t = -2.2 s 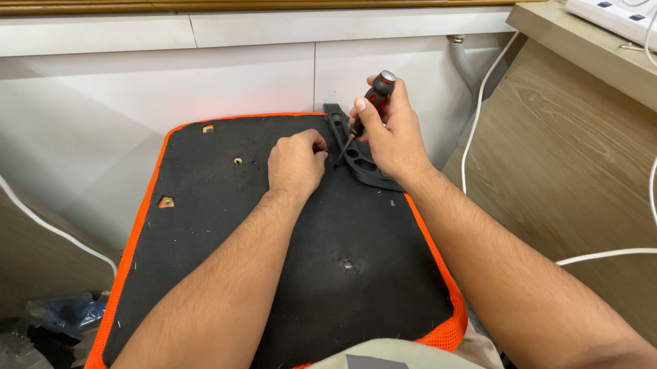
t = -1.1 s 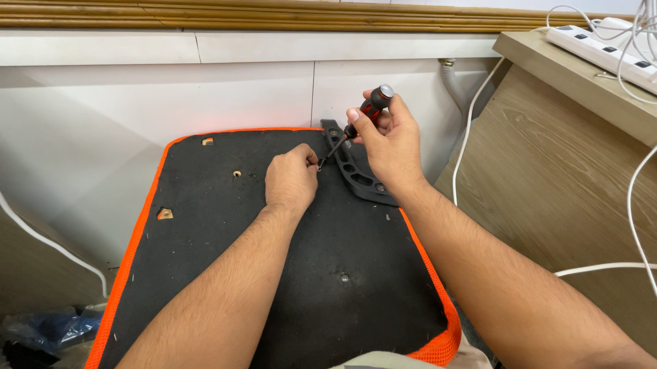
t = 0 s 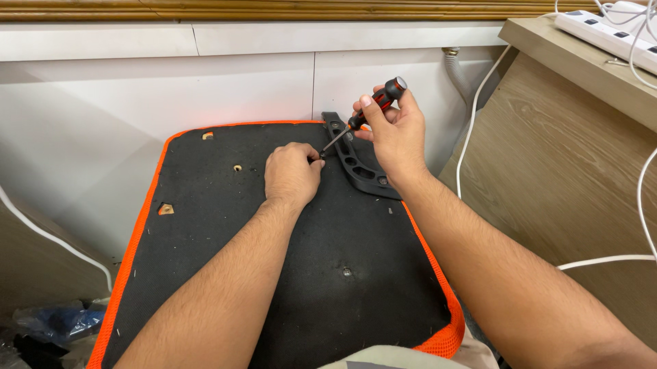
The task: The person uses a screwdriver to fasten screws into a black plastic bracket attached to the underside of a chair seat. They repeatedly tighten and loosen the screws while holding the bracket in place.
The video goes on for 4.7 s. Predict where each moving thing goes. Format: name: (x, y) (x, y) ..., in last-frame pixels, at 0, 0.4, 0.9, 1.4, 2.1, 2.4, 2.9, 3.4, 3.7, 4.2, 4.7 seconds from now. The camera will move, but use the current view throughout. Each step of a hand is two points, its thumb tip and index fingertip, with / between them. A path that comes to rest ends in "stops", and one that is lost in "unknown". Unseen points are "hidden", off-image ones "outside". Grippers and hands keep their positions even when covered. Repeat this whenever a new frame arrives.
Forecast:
red and black screwdriver: (371, 110) (371, 108) (370, 109) (363, 111) (361, 114) (362, 119) (363, 118) (362, 114) (355, 116) (346, 113) (347, 113)
right hand: (367, 96)/(374, 91) (367, 95)/(376, 88) (364, 97)/(373, 89) (354, 105)/(364, 96) (350, 107)/(361, 98) (350, 115)/(364, 108) (356, 122)/(373, 112) (350, 117)/(371, 111) (340, 122)/(361, 106) (328, 123)/(343, 118) (332, 120)/(349, 107)

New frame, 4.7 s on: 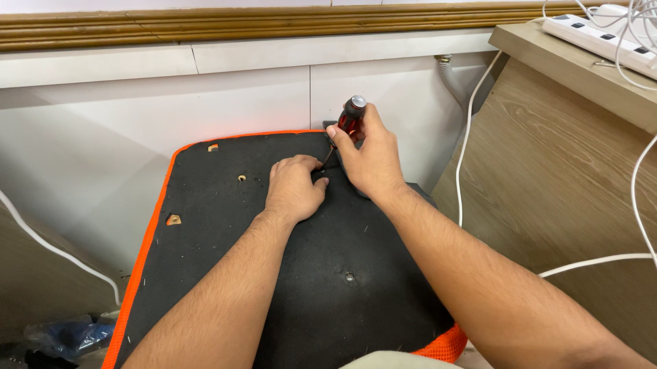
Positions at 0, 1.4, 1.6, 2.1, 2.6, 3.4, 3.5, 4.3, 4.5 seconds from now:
red and black screwdriver: (346, 124) (350, 164) (352, 163) (353, 163) (359, 164) (360, 163) (362, 163) (366, 161) (368, 162)
left hand: (324, 182)/(319, 165) (320, 166)/(315, 163) (322, 167)/(314, 167) (320, 170)/(313, 162) (320, 168)/(315, 160) (320, 178)/(310, 166) (318, 178)/(308, 165) (319, 179)/(313, 172) (326, 161)/(319, 166)
right hand: (332, 131)/(348, 118) (327, 164)/(332, 155) (330, 164)/(334, 156) (332, 165)/(335, 158) (336, 163)/(340, 157) (337, 162)/(341, 159) (338, 162)/(342, 158) (343, 161)/(345, 160) (345, 160)/(346, 159)

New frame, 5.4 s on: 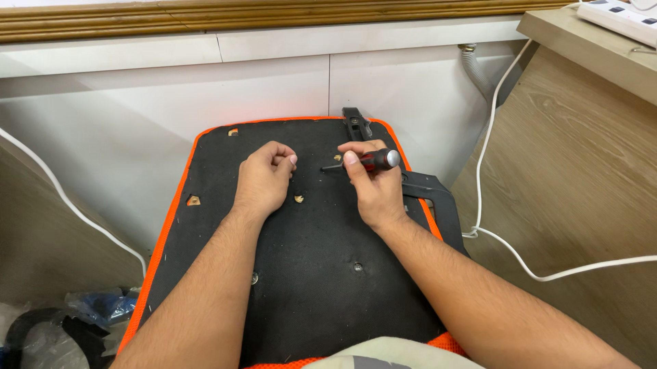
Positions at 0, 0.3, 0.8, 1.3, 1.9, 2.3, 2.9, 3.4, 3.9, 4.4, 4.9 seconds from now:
red and black screwdriver: (369, 161) (343, 166) (327, 171) (321, 173) (314, 177) (312, 175) (295, 145) (295, 159) (300, 157) (291, 161) (301, 164)
small black screw: (324, 168) (286, 179) (279, 167) (268, 165) stops
left hand: (291, 158)/(293, 162) (280, 159)/(280, 160) (255, 157)/(249, 148) (258, 163)/(253, 151) (257, 168)/(256, 152) stops
right hand: (347, 156)/(342, 152) (328, 167)/(340, 151) (334, 164)/(332, 160) (322, 173)/(323, 165) (316, 177)/(320, 166) (314, 175)/(320, 160) (294, 160)/(291, 146) (298, 159)/(318, 156) (298, 172)/(316, 143) (301, 167)/(332, 163) (302, 185)/(317, 147)

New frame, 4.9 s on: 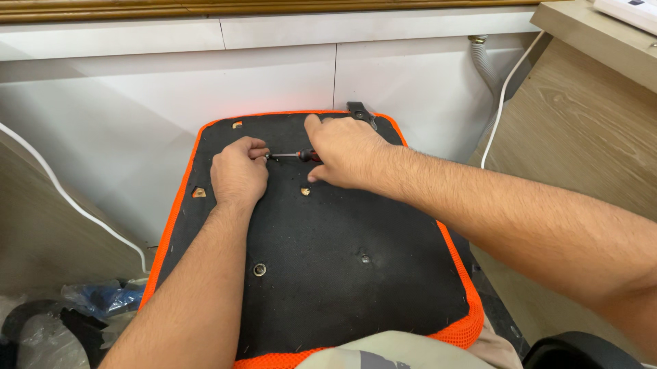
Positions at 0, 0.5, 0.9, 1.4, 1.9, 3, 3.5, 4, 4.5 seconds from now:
red and black screwdriver: (306, 156) (301, 158) (307, 157) (304, 150) (306, 155) (303, 151) (299, 149) (290, 147) (289, 144)
right hand: (307, 178)/(323, 139) (313, 169)/(346, 169) (311, 175)/(335, 155) (306, 163)/(324, 147) (321, 163)/(318, 149) (317, 159)/(315, 147) (310, 157)/(306, 147) (307, 148)/(301, 140) (303, 154)/(323, 143)

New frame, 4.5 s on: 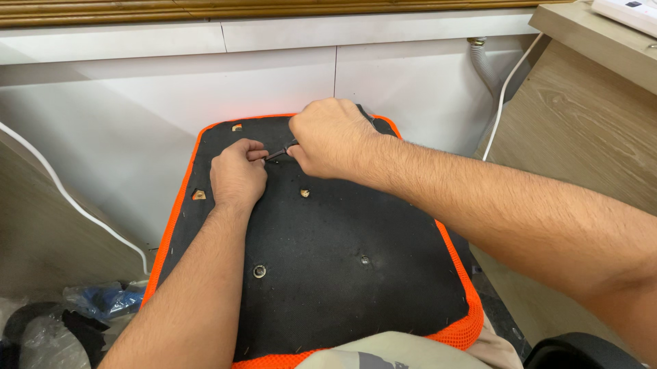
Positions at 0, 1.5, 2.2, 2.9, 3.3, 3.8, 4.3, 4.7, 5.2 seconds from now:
red and black screwdriver: (289, 147) (290, 150) (291, 152) (295, 137) (301, 140) (304, 142) stops
left hand: (257, 162)/(261, 152) (255, 165)/(261, 148) (254, 165)/(262, 149) (253, 166)/(254, 145) (260, 166)/(259, 160) (264, 167)/(265, 166) (264, 165)/(260, 151) (262, 162)/(257, 143) (256, 159)/(261, 149)
right hand: (303, 157)/(323, 146) (294, 161)/(307, 140) (298, 164)/(301, 128) (303, 146)/(310, 128) (306, 149)/(314, 133) (307, 147)/(320, 132) stops

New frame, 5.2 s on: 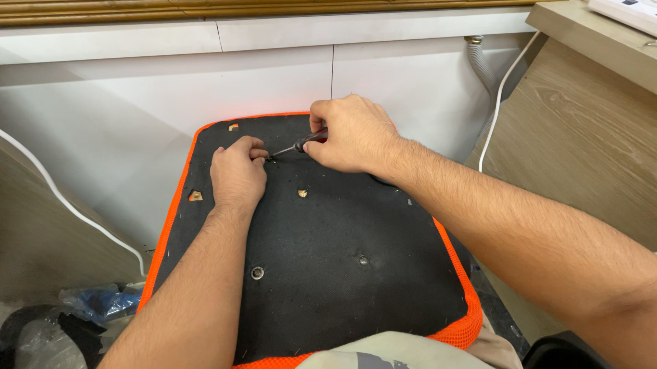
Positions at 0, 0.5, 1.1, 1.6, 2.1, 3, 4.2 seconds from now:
red and black screwdriver: (307, 141) (309, 152) (311, 146) (309, 146) (304, 144) (304, 149) (296, 150)
right hand: (309, 148)/(322, 134) (311, 155)/(332, 150) (317, 156)/(315, 139) (310, 154)/(316, 139) (302, 148)/(321, 142) (303, 164)/(322, 141) (301, 155)/(331, 150)

